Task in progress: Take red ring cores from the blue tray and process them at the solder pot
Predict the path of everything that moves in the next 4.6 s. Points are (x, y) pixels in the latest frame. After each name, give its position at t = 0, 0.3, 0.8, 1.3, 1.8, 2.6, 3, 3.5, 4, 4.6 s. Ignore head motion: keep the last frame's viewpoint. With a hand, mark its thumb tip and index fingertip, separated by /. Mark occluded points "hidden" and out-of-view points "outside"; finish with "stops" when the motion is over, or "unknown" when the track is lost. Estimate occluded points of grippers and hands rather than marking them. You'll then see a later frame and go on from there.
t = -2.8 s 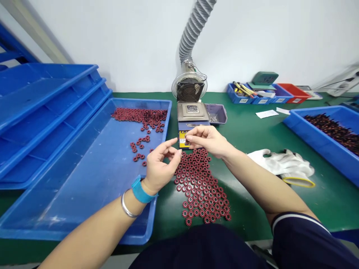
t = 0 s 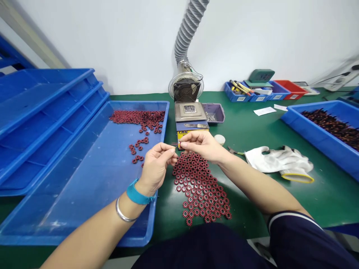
red wire-wound ring core: (180, 144) (191, 119) (189, 96) (185, 102) (183, 96) (193, 160) (191, 164) (191, 165) (191, 163) (194, 166)
left hand: (178, 149)/(172, 152) (183, 152)/(178, 154) (190, 159)/(186, 161) (190, 159)/(186, 161) (191, 160)/(186, 162) (191, 160)/(186, 157) (192, 162)/(188, 161) (190, 163)/(187, 161) (190, 164)/(186, 164) (201, 172)/(193, 168)
right hand: (180, 146)/(181, 143) (188, 118)/(191, 119) (189, 94)/(192, 93) (184, 101)/(187, 95) (182, 95)/(185, 94) (195, 164)/(196, 158) (194, 169)/(192, 162) (194, 168)/(193, 162) (196, 167)/(197, 161) (196, 172)/(195, 169)

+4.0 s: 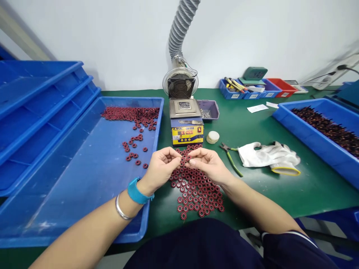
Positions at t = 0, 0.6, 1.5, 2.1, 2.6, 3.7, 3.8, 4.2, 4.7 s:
red wire-wound ring core: (186, 159) (189, 162) (118, 158) stops
red wire-wound ring core: hidden hidden (203, 153) (185, 159) (186, 157) (184, 98) (184, 98) (184, 95) (178, 139)
left hand: (183, 159)/(180, 160) (194, 168)/(187, 164) (117, 151)/(109, 145) (194, 167)/(178, 167) (169, 141)/(161, 163) (191, 174)/(181, 175) (191, 174)/(181, 175) (192, 174)/(181, 175) (187, 154)/(180, 153)
right hand: (190, 162)/(190, 157) (190, 167)/(189, 165) (204, 156)/(204, 152) (188, 164)/(186, 158) (189, 158)/(187, 155) (186, 98)/(184, 97) (186, 98)/(184, 97) (185, 96)/(183, 95) (178, 140)/(180, 136)

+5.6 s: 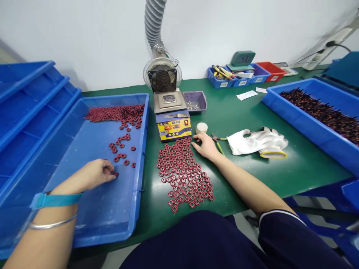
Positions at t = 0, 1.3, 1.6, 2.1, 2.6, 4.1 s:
red wire-wound ring core: (192, 140) (177, 154) (174, 158) (177, 131) (173, 86) (173, 137)
left hand: (115, 174)/(112, 172) (177, 160)/(162, 161) (169, 151)/(156, 167) (151, 139)/(151, 159) (172, 157)/(164, 164) (164, 149)/(160, 146)
right hand: (193, 144)/(192, 139) (169, 163)/(174, 153) (164, 167)/(169, 159) (169, 134)/(174, 129) (167, 77)/(174, 86) (160, 140)/(163, 135)

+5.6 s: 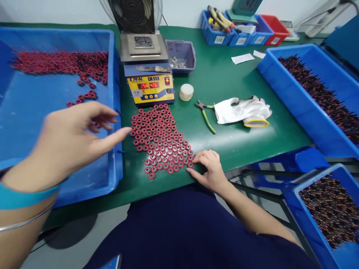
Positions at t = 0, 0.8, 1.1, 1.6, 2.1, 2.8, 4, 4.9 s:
red wire-wound ring core: (191, 164) (169, 75) (152, 30) (124, 88) (139, 73) (140, 30) (130, 67) (53, 154)
left hand: (138, 131)/(124, 119) (161, 135)/(156, 131) (154, 124)/(150, 119) (116, 88)/(113, 90) (96, 77)/(99, 85) (152, 125)/(148, 121) (142, 105)/(138, 103) (70, 149)/(57, 155)
right hand: (190, 171)/(195, 165) (165, 68)/(168, 69) (140, 24)/(153, 26) (109, 90)/(123, 86) (123, 64)/(138, 68) (138, 26)/(140, 27) (112, 62)/(128, 62) (202, 155)/(200, 150)

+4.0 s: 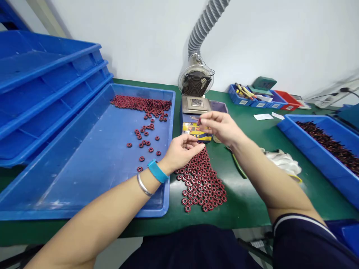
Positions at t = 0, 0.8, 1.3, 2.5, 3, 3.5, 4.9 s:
red wire-wound ring core: (200, 121) (122, 166) (131, 168) stops
red wire-wound ring core: hidden (226, 192) (226, 191) (207, 94) (199, 96) (199, 98) (137, 161)
left hand: (205, 146)/(199, 143) (138, 165)/(126, 167) unknown
right hand: (198, 121)/(201, 119) (237, 197)/(236, 192) (228, 198)/(227, 191) (207, 95)/(208, 97) (199, 96)/(201, 91) (196, 95)/(199, 93) (233, 193)/(231, 186)

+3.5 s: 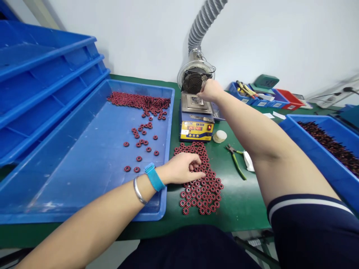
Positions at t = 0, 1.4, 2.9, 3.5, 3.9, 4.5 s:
red wire-wound ring core: (199, 96) (129, 161) (113, 173) stops
red wire-wound ring core: hidden (223, 185) (205, 88) (202, 91) (200, 93) (212, 159)
left hand: (206, 176)/(199, 170) (142, 161)/(132, 163) (200, 174)/(196, 167) (199, 177)/(196, 166) (201, 174)/(196, 168) (220, 169)/(208, 160)
right hand: (196, 93)/(199, 91) (232, 195)/(230, 187) (204, 90)/(208, 89) unknown

